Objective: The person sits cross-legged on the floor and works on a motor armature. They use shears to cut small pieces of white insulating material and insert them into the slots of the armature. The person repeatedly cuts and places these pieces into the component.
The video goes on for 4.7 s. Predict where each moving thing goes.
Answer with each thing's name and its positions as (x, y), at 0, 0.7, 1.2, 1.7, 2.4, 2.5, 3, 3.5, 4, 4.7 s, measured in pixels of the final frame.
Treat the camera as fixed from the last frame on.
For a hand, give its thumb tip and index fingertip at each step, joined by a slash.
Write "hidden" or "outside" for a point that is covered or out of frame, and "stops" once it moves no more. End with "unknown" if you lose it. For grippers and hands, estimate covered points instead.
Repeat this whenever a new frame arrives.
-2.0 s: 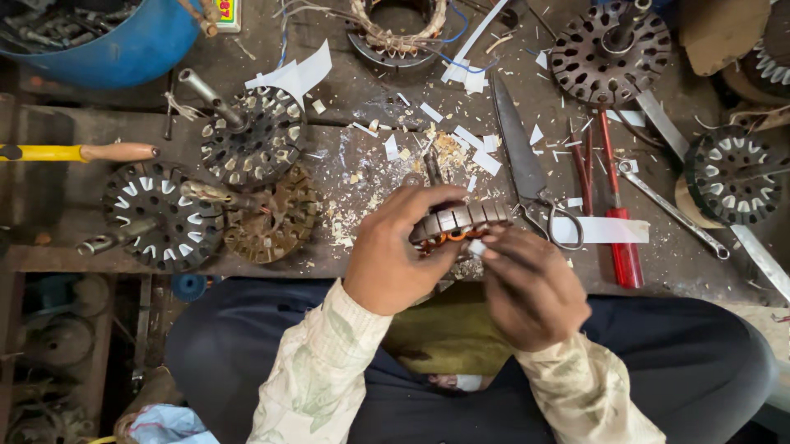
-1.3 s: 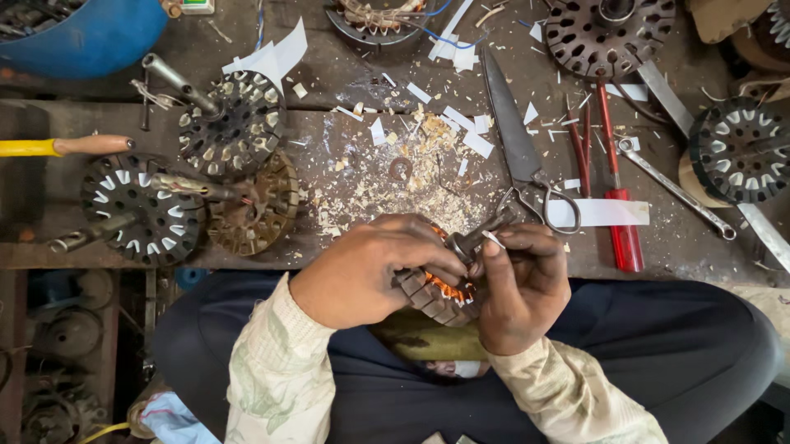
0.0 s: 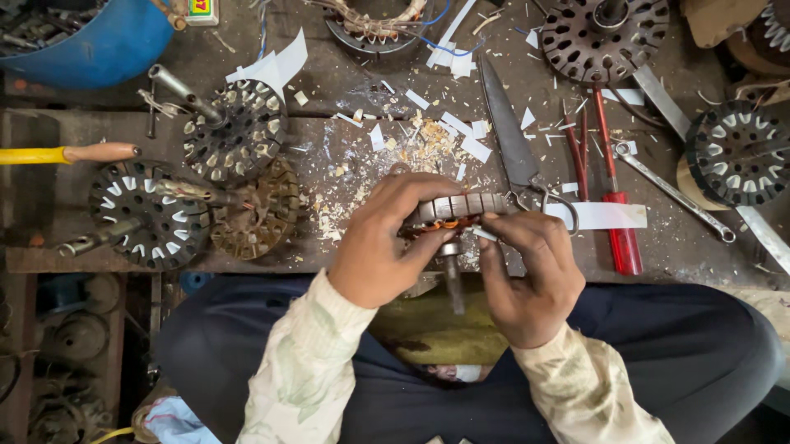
copper-wound motor armature: (454, 212) (457, 197) (465, 182) (467, 188) (482, 186) (481, 184) (482, 183) (485, 196) (483, 200) (475, 197)
small white insulation piece: (485, 234) (504, 172) hidden hidden hidden hidden hidden hidden hidden hidden
left hand: (447, 238)/(452, 186) (455, 211)/(453, 135) (453, 190)/(443, 171) (457, 199)/(456, 180) (459, 195)/(466, 179) (456, 197)/(466, 181) (449, 202)/(464, 181) (441, 210)/(465, 189) (446, 215)/(468, 202) (436, 208)/(455, 187)
right hand: (490, 237)/(496, 217) (513, 175)/(521, 165) (518, 214)/(514, 193) (500, 214)/(491, 184) (498, 222)/(492, 187) (496, 222)/(490, 188) (493, 224)/(488, 188) (493, 232)/(490, 200) (496, 237)/(490, 209) (519, 231)/(525, 209)

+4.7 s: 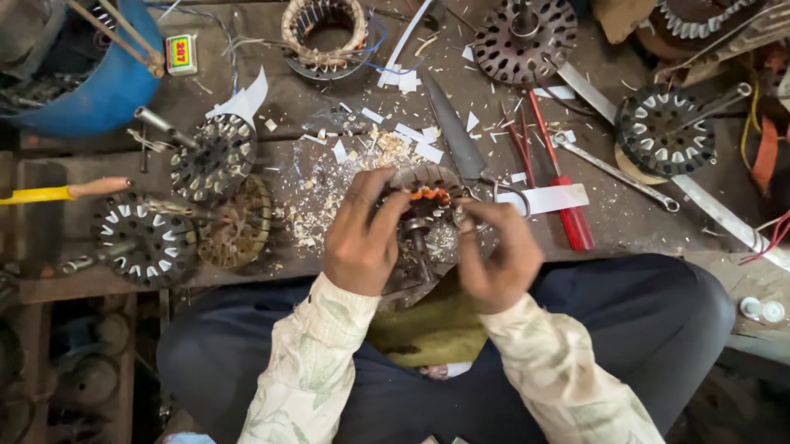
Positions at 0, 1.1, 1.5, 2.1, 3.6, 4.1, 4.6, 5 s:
copper-wound motor armature: (422, 195) (399, 198) (397, 197) (399, 197) (401, 212) (400, 212) (401, 214) (407, 218)
small white insulation piece: hidden (446, 197) (438, 203) (446, 210) (415, 220) stops
left hand: (391, 209)/(401, 187) (396, 208)/(388, 187) (389, 205)/(386, 190) (383, 208)/(393, 190) (394, 233)/(396, 223) (396, 233)/(396, 224) (394, 237)/(401, 224) (404, 240)/(409, 229)
right hand: (469, 222)/(468, 200) (452, 204)/(460, 196) (445, 209)/(450, 201) (464, 220)/(453, 205) (426, 227)/(427, 220) (423, 234)/(428, 223) (424, 231)/(428, 217) (432, 231)/(433, 215)

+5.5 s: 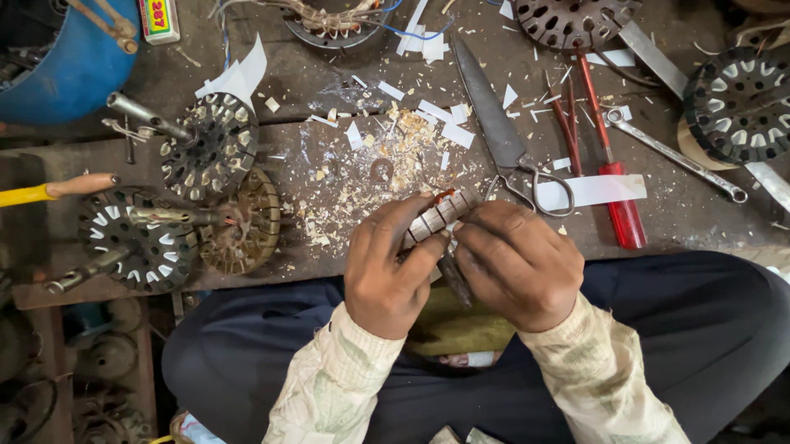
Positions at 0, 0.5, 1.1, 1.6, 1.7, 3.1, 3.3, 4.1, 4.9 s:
copper-wound motor armature: (436, 220) (436, 219) (435, 220) (437, 218) (438, 218) (442, 214) (439, 214) (417, 219) (420, 220)
small white insulation piece: (454, 227) (452, 228) (449, 230) hidden hidden hidden (454, 225) (424, 228) (437, 232)
left hand: (427, 247)/(439, 234) (429, 246)/(437, 235) (426, 248)/(439, 234) (432, 246)/(442, 232) (431, 247)/(442, 232) (420, 240)/(416, 243) (417, 239)/(414, 238) (427, 238)/(371, 222) (420, 234)/(389, 226)
right hand: (465, 239)/(466, 223) (464, 242)/(467, 228) (468, 243)/(460, 228) (465, 239)/(463, 224) (467, 241)/(463, 225) (475, 244)/(460, 220) (480, 242)/(465, 222) (462, 224)/(481, 200) (449, 235)/(449, 222)

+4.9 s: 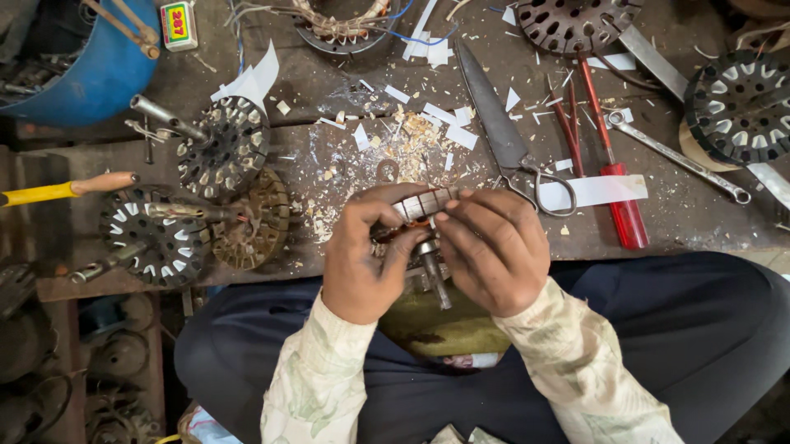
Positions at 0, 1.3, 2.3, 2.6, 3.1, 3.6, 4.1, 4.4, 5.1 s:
copper-wound motor armature: (417, 212) (460, 210) (455, 215) (451, 220) (452, 220) (453, 221) (455, 217) (455, 209) (457, 204)
small white insulation piece: (432, 223) (505, 182) (481, 205) (474, 211) (476, 211) (474, 213) (540, 197) (516, 194) (462, 224)
left hand: (417, 227)/(387, 216) (466, 233)/(450, 212) (445, 233)/(441, 217) (442, 241)/(432, 230) (444, 236)/(432, 224) (439, 234)/(436, 222) (438, 232)/(431, 224) (438, 233)/(436, 223) (443, 237)/(445, 224)
right hand: (444, 227)/(444, 213) (520, 184)/(521, 174) (492, 208)/(494, 199) (487, 213)/(488, 205) (490, 213)/(490, 205) (489, 215)/(490, 206) (548, 203)/(564, 201) (517, 213)/(526, 200) (477, 237)/(474, 226)

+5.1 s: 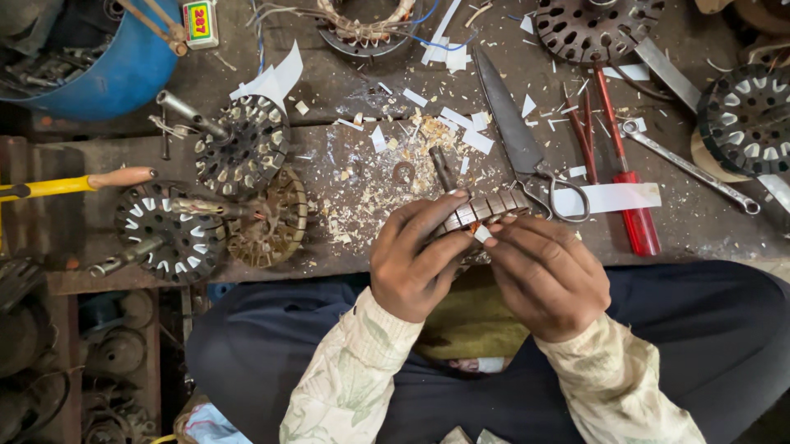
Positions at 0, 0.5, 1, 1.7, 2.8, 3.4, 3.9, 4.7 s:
copper-wound motor armature: (476, 213) (484, 219) (493, 221) (492, 214) (495, 221) (501, 220) stops
small white insulation piece: (481, 233) (488, 235) (490, 237) (489, 230) (499, 237) hidden hidden hidden
left hand: (461, 246)/(465, 233) (468, 248)/(472, 236) (463, 255)/(478, 238) (470, 246)/(463, 237) (478, 252)/(480, 237) (478, 258)/(483, 239) (478, 256)/(474, 249) (482, 258)/(466, 263)
right hand: (496, 246)/(495, 236) (503, 250)/(506, 236) (506, 255)/(500, 236) (507, 255)/(496, 233) (512, 248)/(514, 240) (506, 249)/(508, 241) (512, 250)/(514, 240) (515, 247)/(517, 239)

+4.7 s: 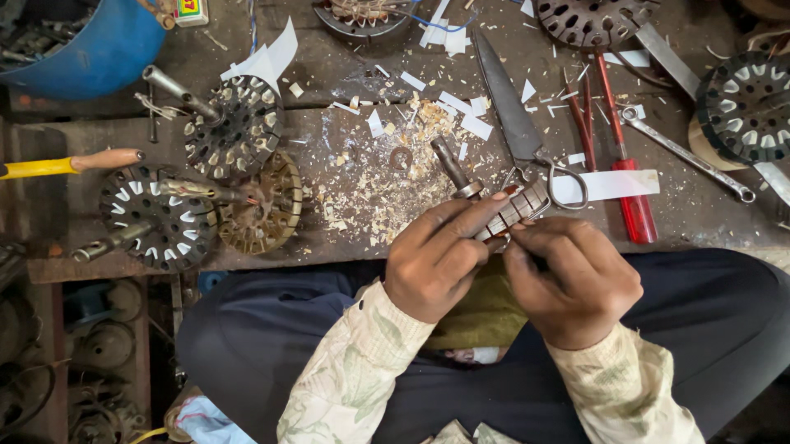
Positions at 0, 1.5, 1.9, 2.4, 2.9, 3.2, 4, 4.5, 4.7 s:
copper-wound motor armature: (506, 212) (469, 193) (465, 199) (466, 202) (466, 204) (469, 222) (493, 263) (475, 232) (473, 233)
left hand: (486, 246)/(471, 250) (470, 219)/(431, 202) (470, 223)/(423, 210) (471, 222)/(422, 218) (470, 220)/(421, 222) (480, 244)/(438, 206) (505, 294)/(490, 257) (483, 259)/(485, 209) (487, 260)/(486, 209)
right hand: (519, 235)/(522, 226) (504, 210)/(519, 169) (487, 223)/(510, 179) (490, 220)/(516, 186) (487, 220)/(518, 193) (488, 237)/(521, 205) (514, 287)/(548, 268) (512, 247)/(505, 246) (507, 238)/(503, 239)

